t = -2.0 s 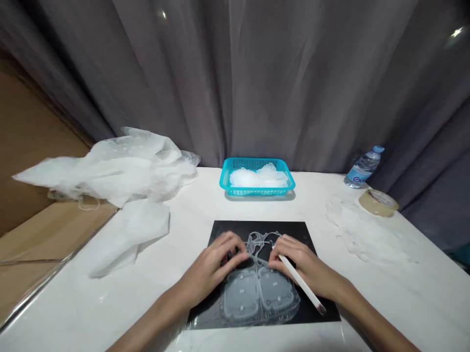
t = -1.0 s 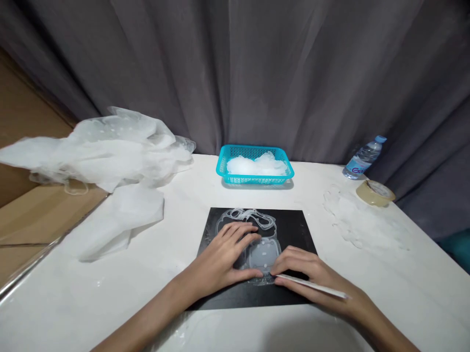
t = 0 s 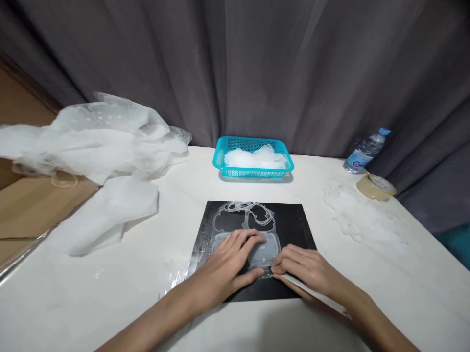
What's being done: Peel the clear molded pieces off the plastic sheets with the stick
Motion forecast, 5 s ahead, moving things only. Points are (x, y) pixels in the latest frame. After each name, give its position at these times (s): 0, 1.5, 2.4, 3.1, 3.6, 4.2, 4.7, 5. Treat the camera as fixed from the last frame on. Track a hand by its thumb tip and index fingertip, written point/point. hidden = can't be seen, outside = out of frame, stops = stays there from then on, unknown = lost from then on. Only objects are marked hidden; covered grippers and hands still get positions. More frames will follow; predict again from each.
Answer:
white stick tool: (311, 292) (311, 228) (314, 262) (305, 270) (281, 193) (275, 288) (262, 285) (260, 289)
clear molded piece: (263, 251) (258, 248) (247, 249) (240, 246) (242, 177) hidden hidden hidden
left hand: (262, 269)/(268, 244) (255, 257)/(260, 240) (235, 238)/(241, 249) (230, 230)/(233, 244) (220, 216)/(217, 227) (224, 284)/(234, 241) (215, 287)/(233, 235) (217, 286)/(235, 236)
right hand: (276, 273)/(277, 279) (278, 226)/(268, 233) (267, 239)/(271, 251) (257, 256)/(265, 263) (255, 172)/(258, 180) (239, 253)/(234, 257) (230, 286)/(235, 285) (229, 288)/(228, 287)

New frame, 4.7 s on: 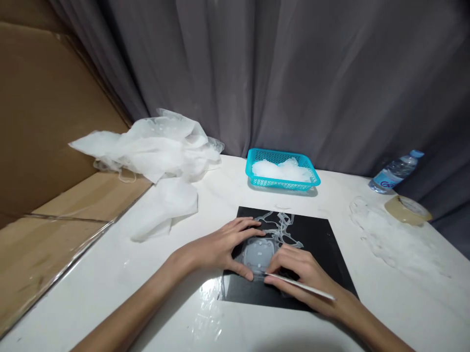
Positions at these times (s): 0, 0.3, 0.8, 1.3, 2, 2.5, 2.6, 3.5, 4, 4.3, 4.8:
white stick tool: (300, 286) (298, 289) (306, 304) (289, 303) (295, 294) (296, 287) (294, 287) (310, 283) (318, 286) (314, 288) (307, 310)
clear molded piece: (258, 255) (258, 255) (258, 255) (258, 255) (258, 255) (267, 238) (270, 237) (270, 237) (274, 236) (275, 237) (280, 251)
clear plastic sheet with stringy cutout frame: (281, 232) (281, 232) (281, 232) (281, 232) (281, 232) (282, 228) (282, 228) (285, 230) (286, 245) (286, 235) (283, 235)
left hand: (254, 281)/(267, 236) (255, 280)/(269, 237) (256, 279)/(271, 237) (256, 278)/(268, 228) (258, 261)/(255, 224) (276, 250)/(264, 259) (277, 247)/(264, 258) (273, 240)/(264, 249) (278, 242)/(267, 247) (278, 251)/(272, 249) (279, 254)/(275, 257)
right hand: (269, 282)/(272, 282) (268, 283)/(266, 282) (269, 279)/(270, 287) (264, 275)/(257, 264) (266, 272)/(261, 268) (271, 257)/(266, 251) (270, 258)/(266, 252) (283, 256)/(274, 245) (287, 246)/(278, 240) (282, 252)/(278, 248) (286, 252)/(284, 261)

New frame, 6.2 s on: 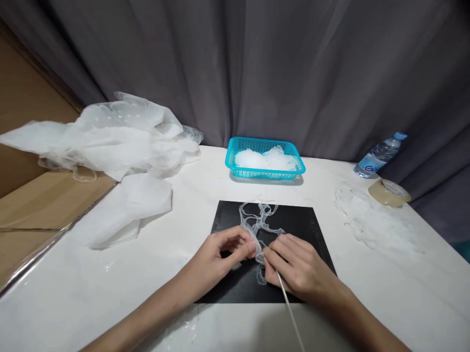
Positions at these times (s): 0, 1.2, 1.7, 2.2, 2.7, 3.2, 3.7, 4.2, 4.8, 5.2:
white stick tool: (289, 309) (302, 287) (330, 257) (307, 313) (343, 251) (291, 306) (321, 265) (314, 275) (306, 278) (301, 288)
clear molded piece: (253, 243) (255, 243) (286, 226) (256, 248) (293, 223) (253, 251) (248, 256) (247, 241) (247, 242) (248, 245)
left hand: (258, 243)/(254, 254) (257, 249)/(255, 260) (239, 233)/(231, 242) (249, 231)/(246, 245) (245, 232)/(234, 242) (247, 227)/(243, 255) (250, 238)/(241, 247) (259, 244)/(244, 229) (260, 245)/(243, 231) (264, 251)/(247, 232)
right hand: (269, 255)/(267, 263) (266, 252)/(255, 242) (300, 216)/(295, 225) (273, 263)/(258, 254) (307, 212)/(305, 222) (267, 259)/(260, 258) (288, 228)/(276, 230) (266, 252)/(274, 255) (268, 251)/(266, 255) (272, 251)/(270, 256)

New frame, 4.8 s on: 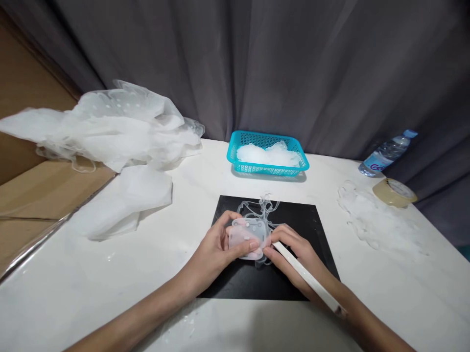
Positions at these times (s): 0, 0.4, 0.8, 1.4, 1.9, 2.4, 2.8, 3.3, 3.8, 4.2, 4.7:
white stick tool: (307, 277) (302, 286) (301, 288) (320, 279) (320, 282) (318, 271) (312, 268) (315, 269) (317, 272) (312, 289) (338, 266)
clear plastic sheet with stringy cutout frame: (264, 219) (267, 220) (274, 219) (277, 225) (278, 223) (278, 229) (281, 230) (278, 226) (275, 232) (275, 231) hidden
left hand: (261, 242)/(243, 227) (264, 248)/(247, 228) (265, 250)/(249, 231) (261, 251)/(253, 238) (268, 253)/(260, 241) (253, 256)/(250, 249) (260, 248)/(254, 252) (260, 243)/(254, 243) (263, 248)/(258, 252) (263, 250)/(257, 260) (258, 243)/(253, 254)
right hand: (268, 248)/(266, 252) (273, 248)/(270, 253) (274, 245)/(270, 254) (280, 248)/(276, 252) (273, 249)/(273, 255) (287, 230)/(283, 238) (272, 246)/(267, 239) (266, 252)/(267, 258) (264, 255)/(266, 259) (269, 253)/(269, 262) (298, 225)/(300, 232)

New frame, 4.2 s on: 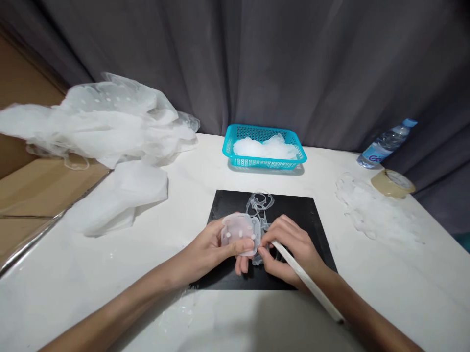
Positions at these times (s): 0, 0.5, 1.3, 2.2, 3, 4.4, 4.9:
white stick tool: (305, 280) (331, 256) (339, 231) (411, 212) (302, 295) (312, 294) (311, 296)
clear molded piece: (240, 235) (234, 229) (236, 235) (234, 242) (252, 250) (251, 248) (250, 261)
clear plastic sheet with stringy cutout frame: (261, 221) (270, 226) (308, 227) (380, 252) stops
left hand: (257, 242)/(251, 253) (251, 236)/(247, 247) (252, 243)/(248, 245) (241, 253)/(244, 250) (254, 242)/(261, 251) (253, 254)/(258, 248) (250, 255)/(260, 254)
right hand: (263, 245)/(263, 254) (292, 218)/(294, 225) (310, 221)/(316, 214) (372, 184)/(373, 182) (270, 249)/(263, 244) (276, 247)/(267, 245) (270, 266)/(263, 256)

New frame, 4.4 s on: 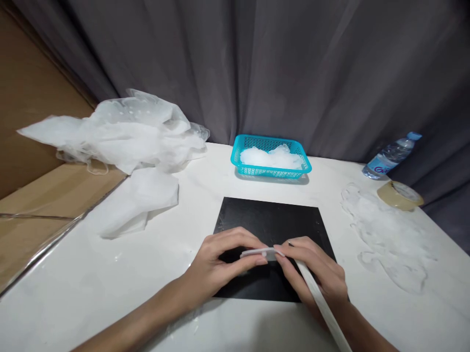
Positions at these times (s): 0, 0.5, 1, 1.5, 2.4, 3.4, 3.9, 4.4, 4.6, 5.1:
white stick tool: (322, 303) (321, 305) (336, 296) (344, 296) (345, 293) (346, 304) (341, 306) (344, 308) (339, 306) (353, 305)
clear molded piece: (261, 254) (260, 267) (255, 273) (261, 266) (261, 268) (267, 268) (260, 265) (259, 264) (257, 264) (263, 264)
left hand: (262, 260)/(268, 254) (259, 261)/(269, 260) (264, 263)/(268, 264) (265, 265)/(272, 265) (265, 267)/(272, 267) (262, 265)/(278, 266) (262, 259)/(271, 259) stops
right hand: (285, 254)/(277, 251) (279, 273)/(273, 262) (285, 261)/(285, 252) (282, 280)/(286, 279) (280, 275)/(287, 278) (287, 269)/(282, 261) (282, 271)/(273, 270) (282, 269)/(275, 279) (281, 266)/(275, 278) (288, 260)/(280, 266)

